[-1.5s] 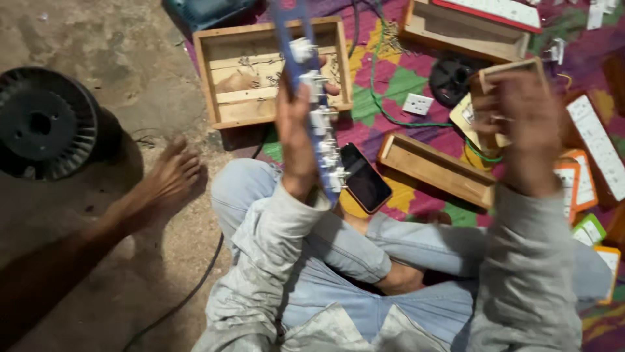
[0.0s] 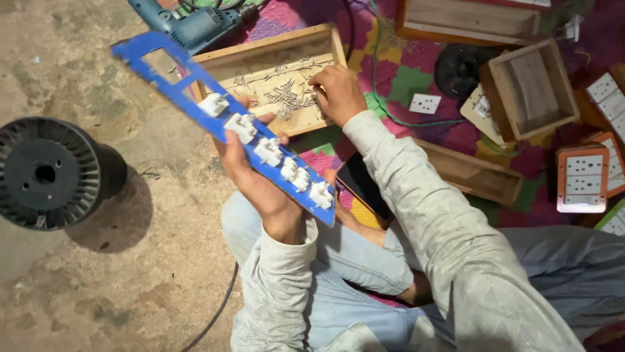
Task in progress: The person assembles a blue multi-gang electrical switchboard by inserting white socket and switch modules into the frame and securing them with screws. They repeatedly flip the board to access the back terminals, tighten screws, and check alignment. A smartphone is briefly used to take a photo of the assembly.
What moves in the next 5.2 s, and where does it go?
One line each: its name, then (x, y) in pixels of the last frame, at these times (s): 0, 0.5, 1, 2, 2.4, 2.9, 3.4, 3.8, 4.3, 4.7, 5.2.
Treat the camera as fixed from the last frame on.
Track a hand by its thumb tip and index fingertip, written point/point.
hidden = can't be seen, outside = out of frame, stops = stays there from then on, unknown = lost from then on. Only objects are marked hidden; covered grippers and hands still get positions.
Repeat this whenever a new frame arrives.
blue switchboard panel with white modules: (237, 127) (230, 128) (296, 128) (443, 206) (449, 206) (441, 198) (437, 197) (441, 200) (439, 199) (445, 199) (448, 197)
small metal fastener: hidden hidden (331, 76) (473, 182) (470, 188) (467, 175) hidden hidden hidden hidden hidden
left hand: (227, 134)/(229, 102) (218, 137)/(222, 104) (270, 126)/(318, 100) (426, 195)/(455, 199) (434, 198)/(453, 191) (418, 187)/(455, 187) (417, 188)/(451, 183) (420, 189)/(459, 188) (416, 188)/(451, 187) (430, 193)/(457, 184) (455, 207)/(425, 168)
right hand: (314, 91)/(313, 85) (300, 91)/(297, 89) (328, 79)/(333, 76) (476, 189)/(480, 181) (472, 187)/(484, 185) (466, 199)/(484, 174) (454, 200)/(460, 191) (457, 201)/(473, 180) (454, 198)/(465, 175) (459, 198)/(483, 175) (467, 194)/(459, 179)

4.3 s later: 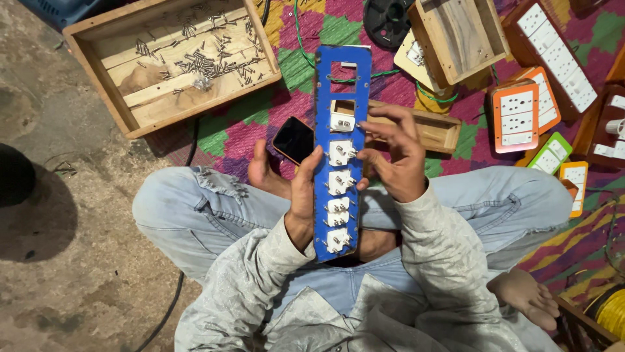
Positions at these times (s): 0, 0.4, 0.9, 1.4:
left hand: (315, 146)/(353, 139) (322, 149)/(355, 135) (358, 159)/(325, 124) (347, 147)/(333, 122)
right hand: (357, 150)/(362, 124) (357, 150)/(375, 121) (366, 144)/(361, 130) (363, 149)/(359, 134)

